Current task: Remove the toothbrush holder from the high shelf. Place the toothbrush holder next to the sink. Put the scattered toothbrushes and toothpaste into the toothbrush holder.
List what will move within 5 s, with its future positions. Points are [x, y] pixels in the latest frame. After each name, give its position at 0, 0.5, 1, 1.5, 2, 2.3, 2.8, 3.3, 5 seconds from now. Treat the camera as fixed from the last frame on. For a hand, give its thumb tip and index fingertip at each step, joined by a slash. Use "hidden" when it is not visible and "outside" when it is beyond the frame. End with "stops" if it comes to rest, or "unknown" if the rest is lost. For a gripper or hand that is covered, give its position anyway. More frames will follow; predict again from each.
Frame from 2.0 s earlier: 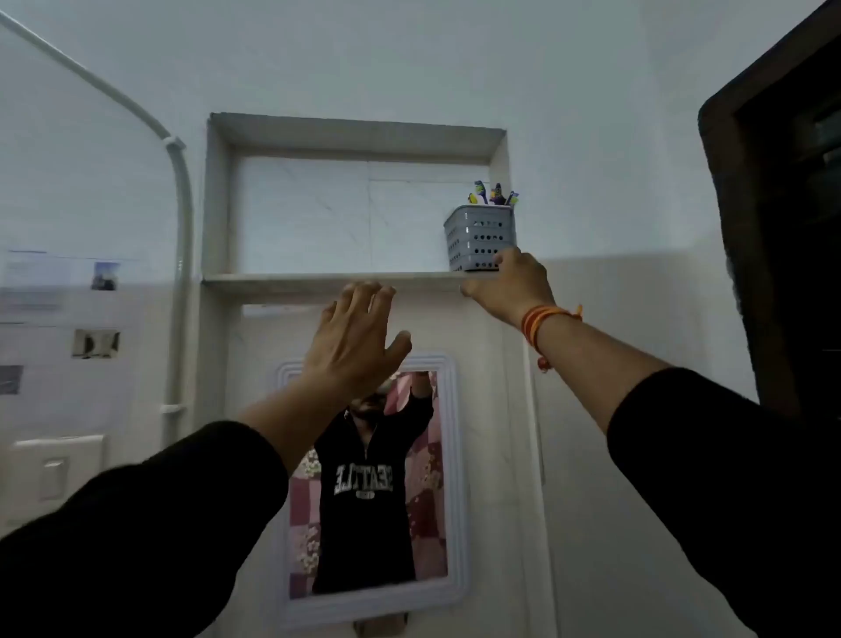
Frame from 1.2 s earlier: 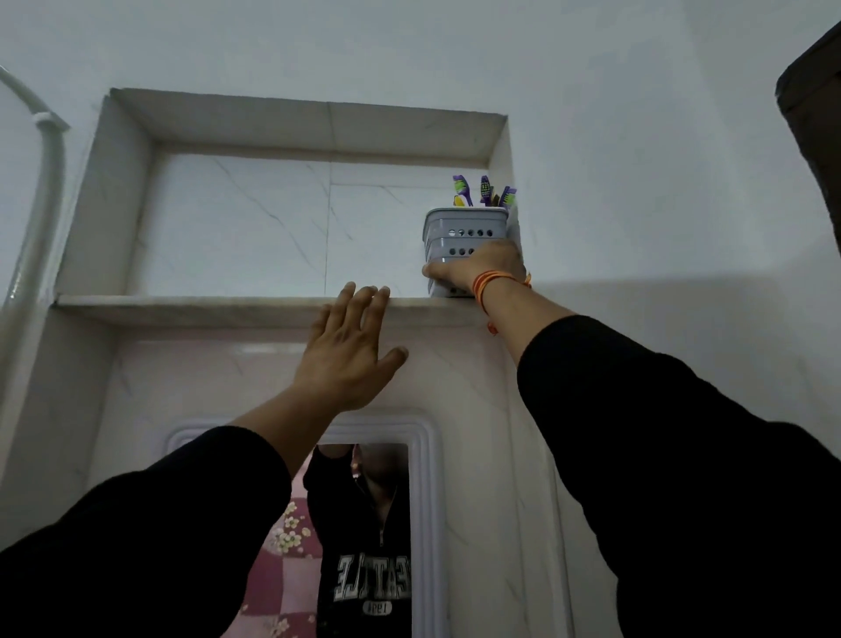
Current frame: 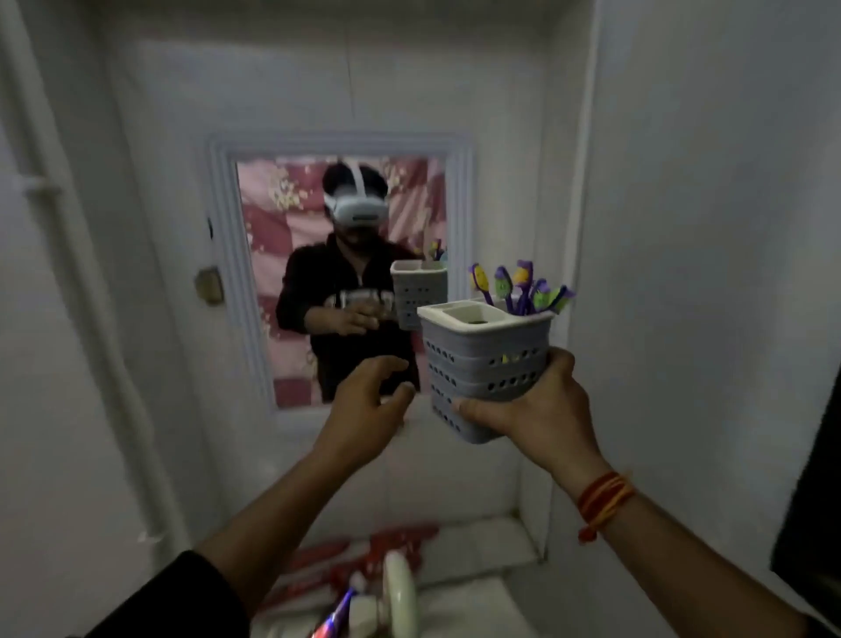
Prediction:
grey perforated toothbrush holder: [484, 366] [472, 577] [461, 597] stops
small red Colgate toothpaste tube: [394, 547] [403, 541] [408, 537] [447, 508] [476, 544] [479, 553] [478, 551] [480, 547] [473, 550]
flattened red toothpaste tube: [361, 570] [361, 570] [361, 570] [361, 570] [361, 570] [413, 561] [423, 509] [455, 525] [460, 551]
small red toothpaste tube: [410, 533] [410, 533] [410, 533] [410, 533] [410, 533] [410, 533] [410, 533] [410, 533] [457, 626]
left hand: [408, 382]/[405, 363] [404, 533]/[404, 540] [407, 552]/[405, 534] [444, 537]/[452, 507] [485, 518]/[474, 522] [412, 574]/[397, 555] [438, 527]/[437, 517] [478, 530]/[461, 535] [387, 526]/[385, 535]
right hand: [459, 403]/[526, 348] [442, 634]/[501, 574] outside/[483, 609] outside/[472, 608] outside/[474, 626] outside/[482, 614] outside/[479, 609] outside/[472, 637] outside/[472, 628]

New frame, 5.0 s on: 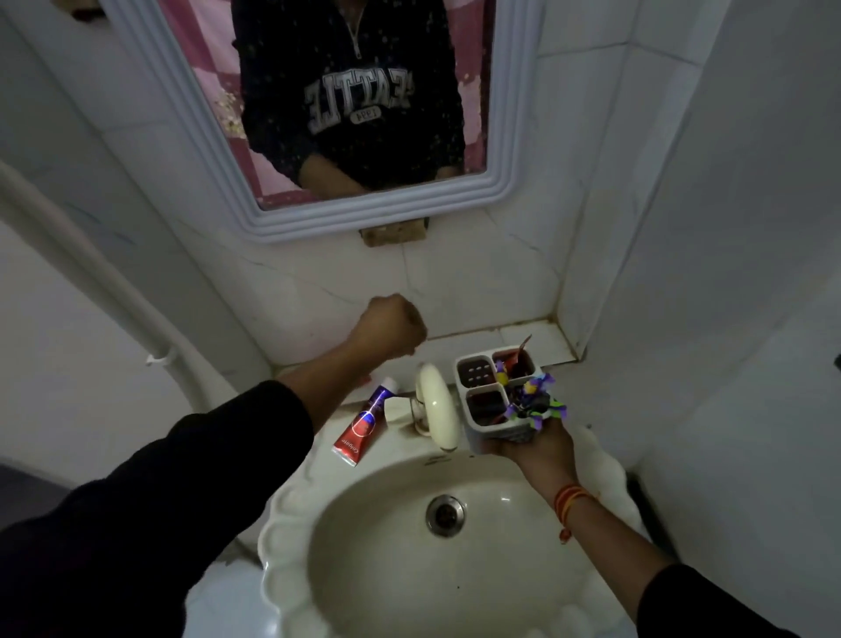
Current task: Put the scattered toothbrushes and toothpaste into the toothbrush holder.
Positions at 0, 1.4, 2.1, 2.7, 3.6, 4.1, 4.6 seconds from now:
red and blue toothpaste tube: [363, 424] [474, 379] [483, 411] stops
slim red tube: hidden hidden [359, 379] [450, 360] [474, 372] stops
slim red tube: [342, 351] [342, 351] [342, 351] [351, 354] [360, 358] [458, 341] [480, 370]
left hand: [416, 337]/[414, 345] [484, 385]/[481, 345] [367, 379]/[369, 350] [462, 364]/[457, 349] [373, 352]/[353, 360] [472, 342]/[451, 332] [478, 335]/[457, 349]
right hand: [485, 447]/[508, 423] [485, 436]/[512, 426] [476, 450]/[504, 408] [473, 450]/[504, 413] [474, 447]/[501, 412] [482, 446]/[499, 409] [479, 435]/[506, 405]

